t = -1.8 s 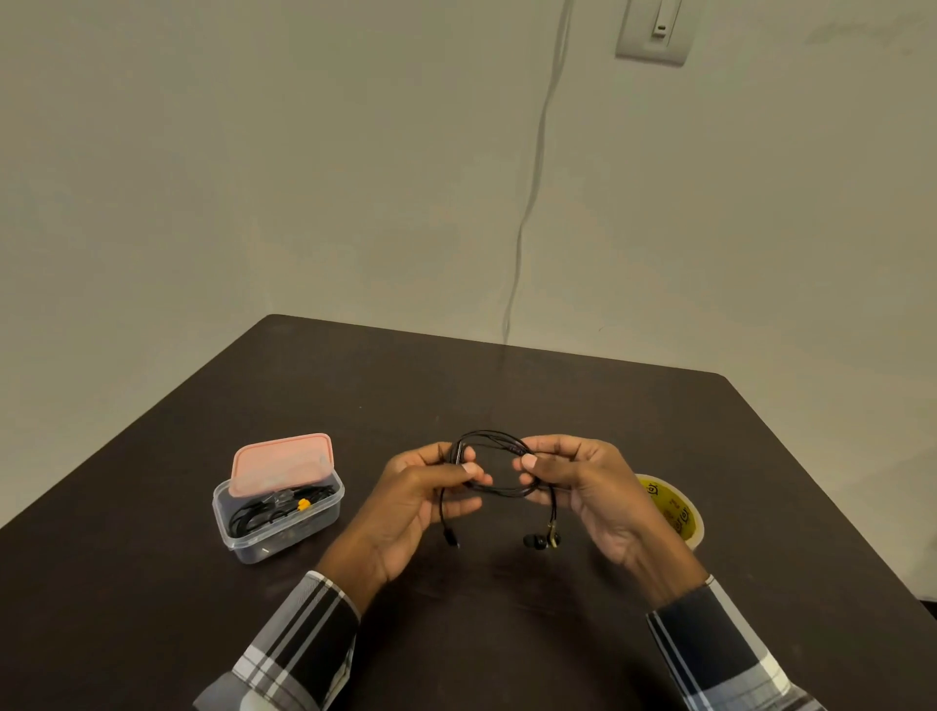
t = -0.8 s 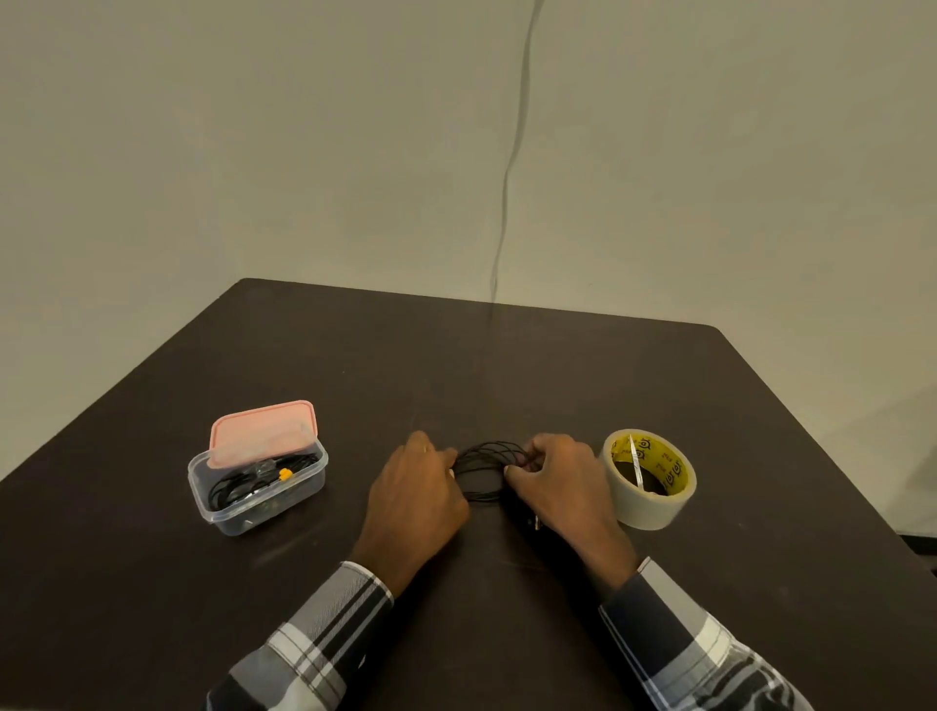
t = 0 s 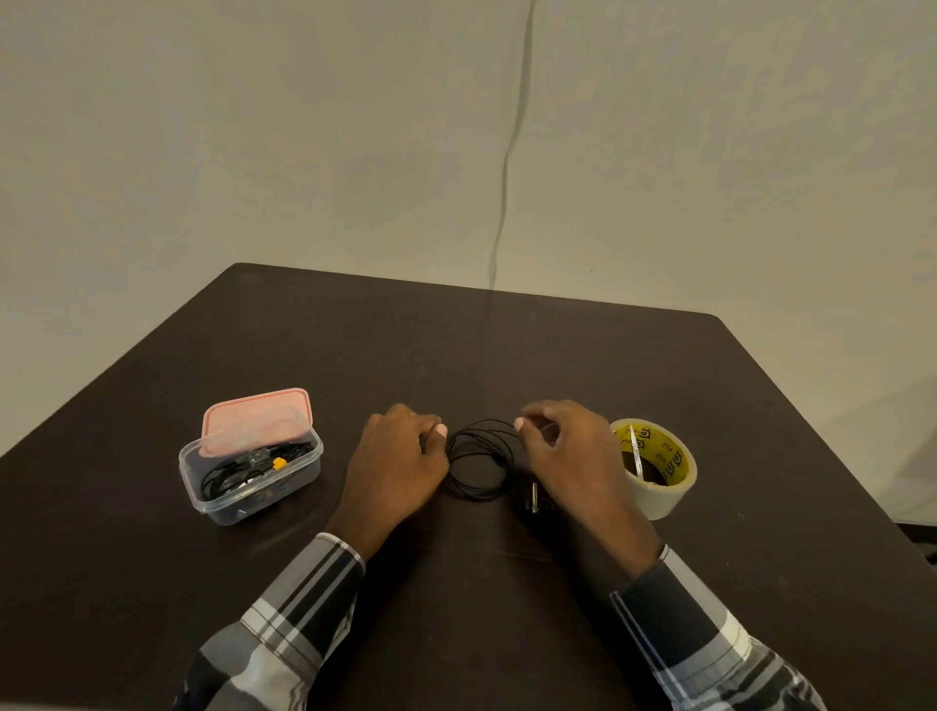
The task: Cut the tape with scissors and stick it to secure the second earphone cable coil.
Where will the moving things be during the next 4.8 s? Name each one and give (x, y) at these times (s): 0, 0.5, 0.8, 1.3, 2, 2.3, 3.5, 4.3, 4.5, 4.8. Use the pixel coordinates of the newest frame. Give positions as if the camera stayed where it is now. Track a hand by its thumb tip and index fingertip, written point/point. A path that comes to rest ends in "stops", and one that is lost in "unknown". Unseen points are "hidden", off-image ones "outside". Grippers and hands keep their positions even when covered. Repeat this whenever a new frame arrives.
clear tape roll with yellow core: (654, 466) (654, 466) (654, 466) (654, 466) (654, 466) (654, 466) (628, 379) (615, 387) (616, 396) (616, 422)
small metal scissors: (637, 454) (637, 454) (643, 445) (601, 421) (678, 389) (657, 478) (739, 377) (683, 381) (678, 389) (675, 398)
left hand: (440, 421)/(444, 423) (502, 401)/(510, 399) (506, 372)/(522, 375) (569, 386)/(568, 367) (642, 333)/(640, 342) (589, 385)/(605, 371) (581, 383)/(586, 396) (601, 366)/(603, 342) (594, 362)/(596, 361) (584, 389)/(583, 387)
right hand: (521, 415)/(521, 408) (660, 418)/(666, 422) (619, 446)/(642, 450) (576, 397)/(580, 408) (641, 411)/(653, 411) (637, 510)/(639, 481) (704, 362)/(651, 375) (628, 401)/(619, 385) (624, 408)/(616, 393) (624, 420)/(616, 411)

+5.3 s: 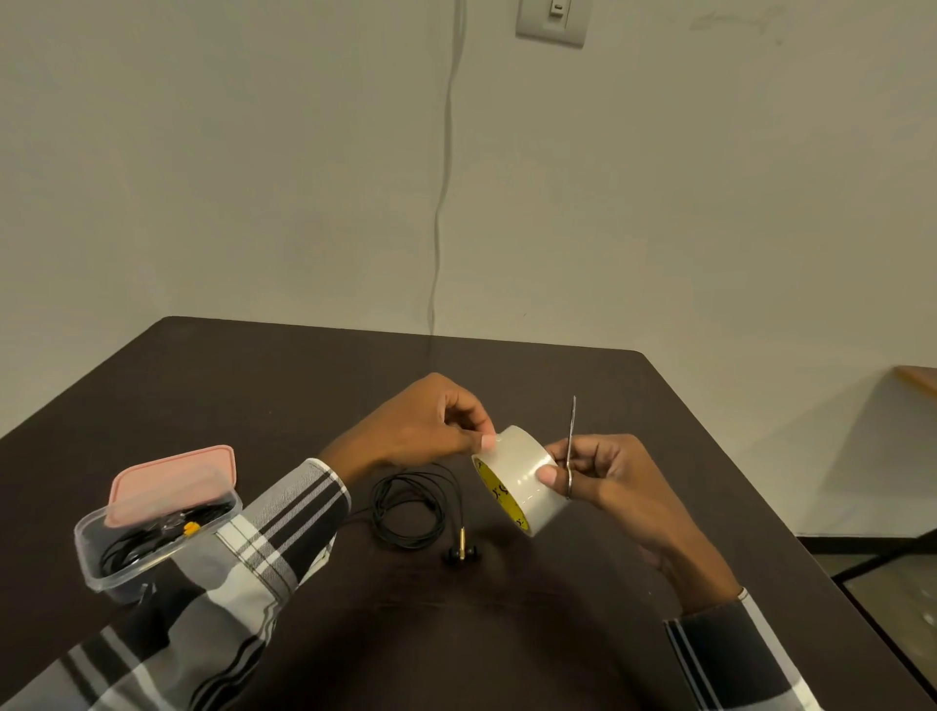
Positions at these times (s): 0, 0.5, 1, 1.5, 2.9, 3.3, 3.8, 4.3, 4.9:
clear tape roll with yellow core: (521, 481) (526, 497) (528, 504) (535, 498) (538, 497) (539, 497) (534, 494) (520, 493) (536, 467)
small metal scissors: (571, 446) (576, 457) (581, 468) (596, 503) (593, 510) (592, 508) (587, 506) (580, 492) (590, 451)
tiny scrap of clear tape: hidden hidden hidden hidden hidden hidden (433, 392) (379, 458) (379, 458)
left hand: (495, 439)/(495, 442) (482, 452)/(484, 458) (468, 447)/(477, 452) (455, 365)/(463, 384) (484, 411)/(477, 394) (487, 410)/(459, 418) (442, 398)/(450, 374) (386, 392)/(417, 362) (481, 424)/(508, 377)
right hand: (543, 469)/(535, 462) (544, 486)/(536, 473) (556, 494)/(539, 481) (570, 523)/(555, 510) (569, 532)/(555, 519) (568, 534)/(555, 517) (561, 530)/(548, 516) (554, 513)/(539, 499) (580, 472)/(542, 444)

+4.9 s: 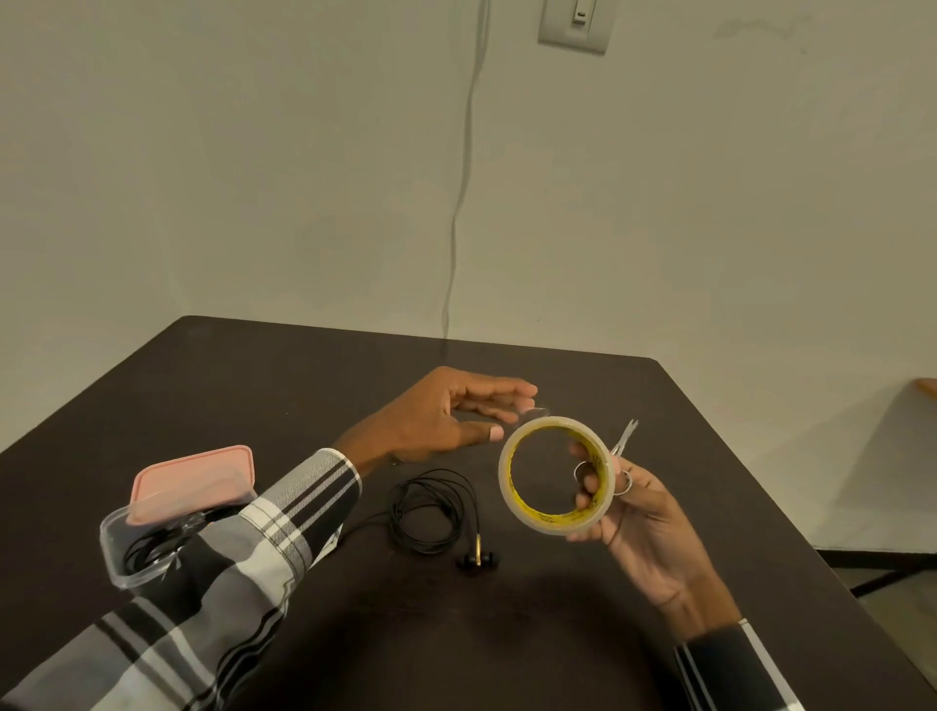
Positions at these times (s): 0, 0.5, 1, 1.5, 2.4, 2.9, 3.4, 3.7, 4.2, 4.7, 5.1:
clear tape roll with yellow core: (556, 475) (559, 489) (559, 481) (510, 476) (521, 494) (537, 510) (512, 497) (516, 493) stops
small metal scissors: (612, 460) (607, 466) (571, 485) (601, 462) (560, 459) (587, 452) (597, 453) (597, 474) (589, 461) (584, 453) (582, 448)
left hand: (501, 430)/(528, 383) (503, 399)/(518, 399) (525, 395)/(521, 402) (539, 415)/(527, 425) (516, 408)/(513, 412) (539, 399)/(537, 408) (540, 404)/(538, 406) (547, 405)/(550, 404) (549, 403)/(547, 403) (561, 412)/(542, 410) (560, 408)/(541, 407)
right hand: (602, 481)/(561, 452) (584, 473)/(546, 448) (575, 479)/(536, 449) (567, 462)/(574, 454) (538, 469)/(534, 470) (562, 468)/(555, 470) (577, 482)/(601, 462) (583, 504)/(608, 478) (574, 484)/(603, 469) (577, 483)/(596, 453) (580, 478)/(602, 456)

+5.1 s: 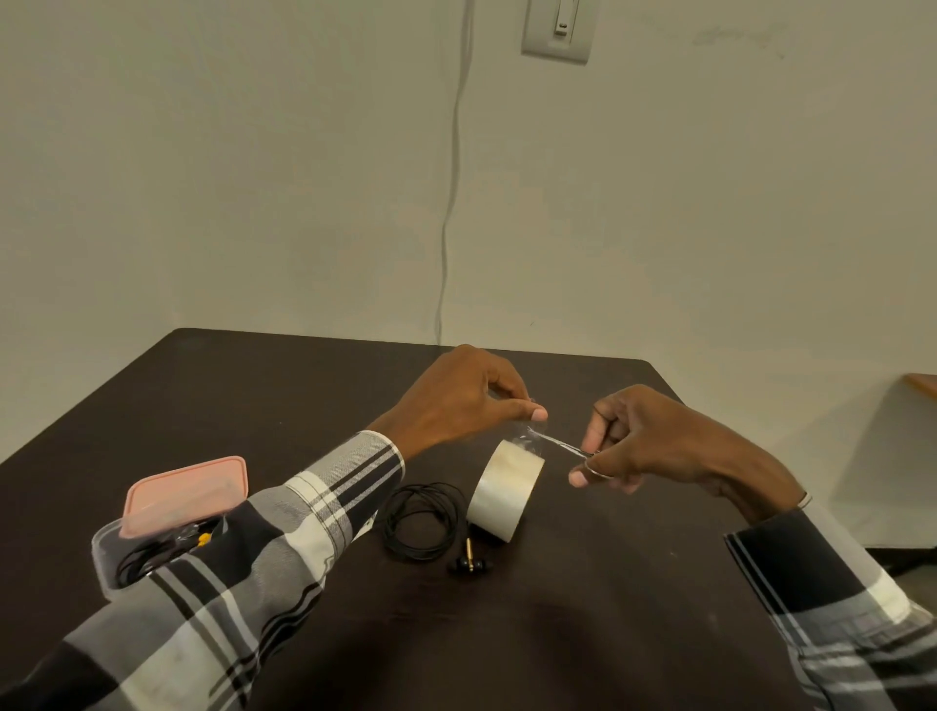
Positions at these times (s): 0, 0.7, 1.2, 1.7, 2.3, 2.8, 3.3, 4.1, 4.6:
clear tape roll with yellow core: (505, 491) (506, 488) (510, 492) (515, 496) (514, 501) (524, 497) (529, 506) (524, 503) (518, 487)
small metal scissors: (571, 450) (584, 452) (567, 442) (569, 444) (566, 458) (575, 451) (580, 459) (575, 464) (595, 456)
cut piece of clear tape: hidden hidden hidden hidden hidden hidden hidden (542, 375) (478, 367)
left hand: (548, 411)/(530, 410) (546, 405)/(537, 408) (550, 409)/(538, 411) (547, 407)/(533, 412) (542, 425)/(537, 423) (542, 405)/(544, 411) (561, 425)/(558, 428) (558, 494)/(547, 369) (533, 454)/(477, 360)
right hand: (569, 480)/(591, 458) (584, 485)/(602, 455) (567, 473)/(584, 445) (575, 477)/(586, 448) (564, 490)/(576, 454) (576, 492)/(589, 460) (577, 499)/(590, 458) (572, 504)/(582, 466) (579, 491)/(609, 476)

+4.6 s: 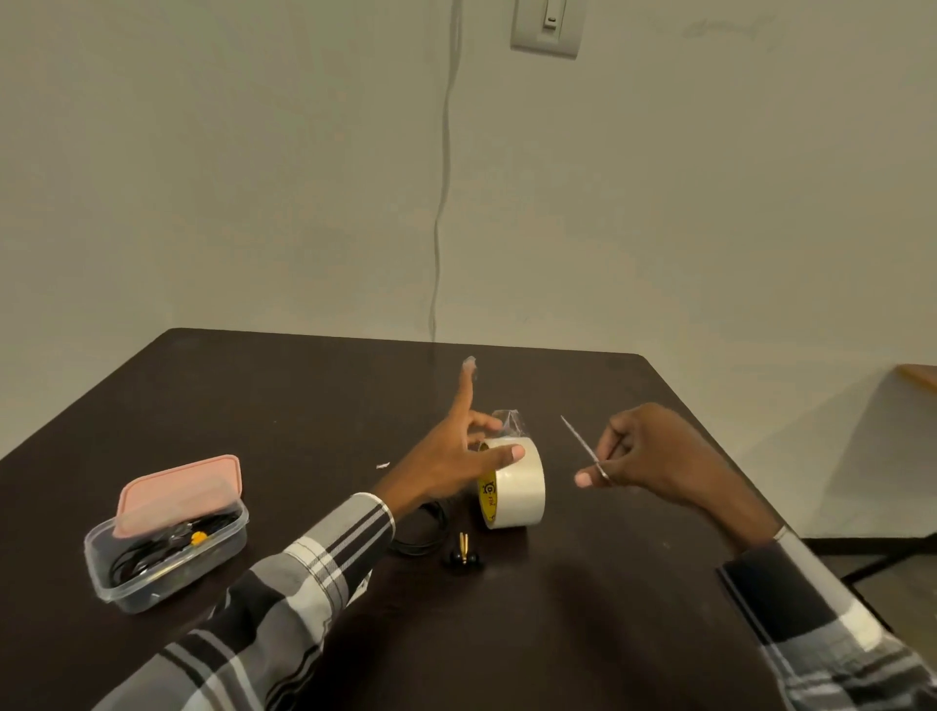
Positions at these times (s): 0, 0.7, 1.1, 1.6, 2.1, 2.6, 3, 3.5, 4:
clear tape roll with yellow core: (511, 482) (506, 472) (549, 486) (545, 501) stops
small metal scissors: (587, 450) (535, 461) (562, 474) (556, 485) (557, 494) stops
cut piece of clear tape: (470, 364) (447, 387) (480, 394) (493, 396) (492, 389) (454, 383) (451, 389) (447, 395) (445, 405)
left hand: (526, 449)/(469, 356) (488, 440)/(453, 382) (522, 454)/(479, 383) (485, 419)/(501, 395) (489, 401)/(496, 396) (456, 395)/(463, 392) (447, 401)/(456, 395) (444, 403)/(444, 406) (441, 393)/(444, 405)
right hand: (572, 486)/(602, 470) (519, 494)/(543, 480) (545, 489)/(564, 488) (553, 501)/(558, 488) (508, 398)/(506, 398) (467, 397)/(465, 396) (466, 399)/(463, 402) (472, 391)/(463, 397) (452, 393)/(452, 390)

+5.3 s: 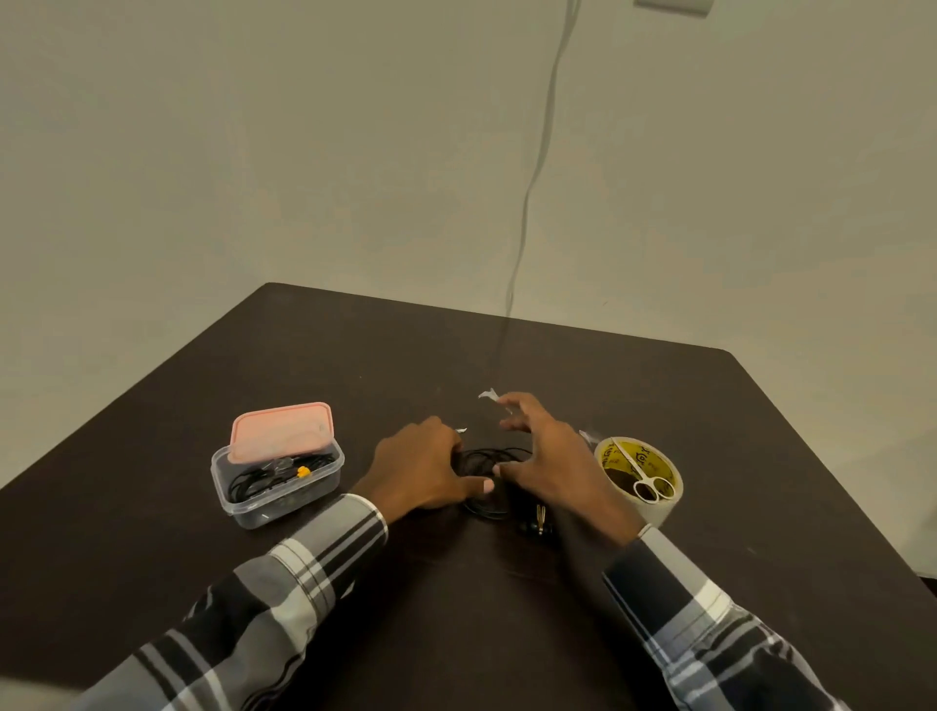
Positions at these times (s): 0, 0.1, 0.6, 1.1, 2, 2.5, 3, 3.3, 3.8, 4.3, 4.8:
black coiled earphones: (492, 484) (492, 482) (494, 479) (489, 453) (480, 485) (495, 449) (507, 423) (505, 411) (475, 451) (488, 459) (486, 457)
cut piece of clear tape: (490, 396) (484, 402) (483, 400) (488, 404) (493, 418) (502, 395) (515, 362) (533, 361) (582, 382) (643, 431) (638, 437)
left hand: (494, 479)/(458, 456) (494, 479)/(469, 450) (479, 456)/(478, 452) (477, 421)/(486, 420) (471, 478)/(462, 474) (494, 440)/(491, 438) (506, 443)/(500, 441) (502, 412)/(499, 422) (470, 446)/(467, 457) (479, 451)/(474, 461) (480, 451)/(473, 461)
right hand: (495, 467)/(498, 396) (486, 476)/(489, 401) (480, 460)/(488, 400) (480, 446)/(494, 406) (476, 473)/(491, 418) (486, 448)/(502, 393) (512, 410)/(522, 366) (518, 406)/(534, 364) (596, 387)/(591, 385) (651, 425)/(654, 440) (641, 440)/(651, 444)

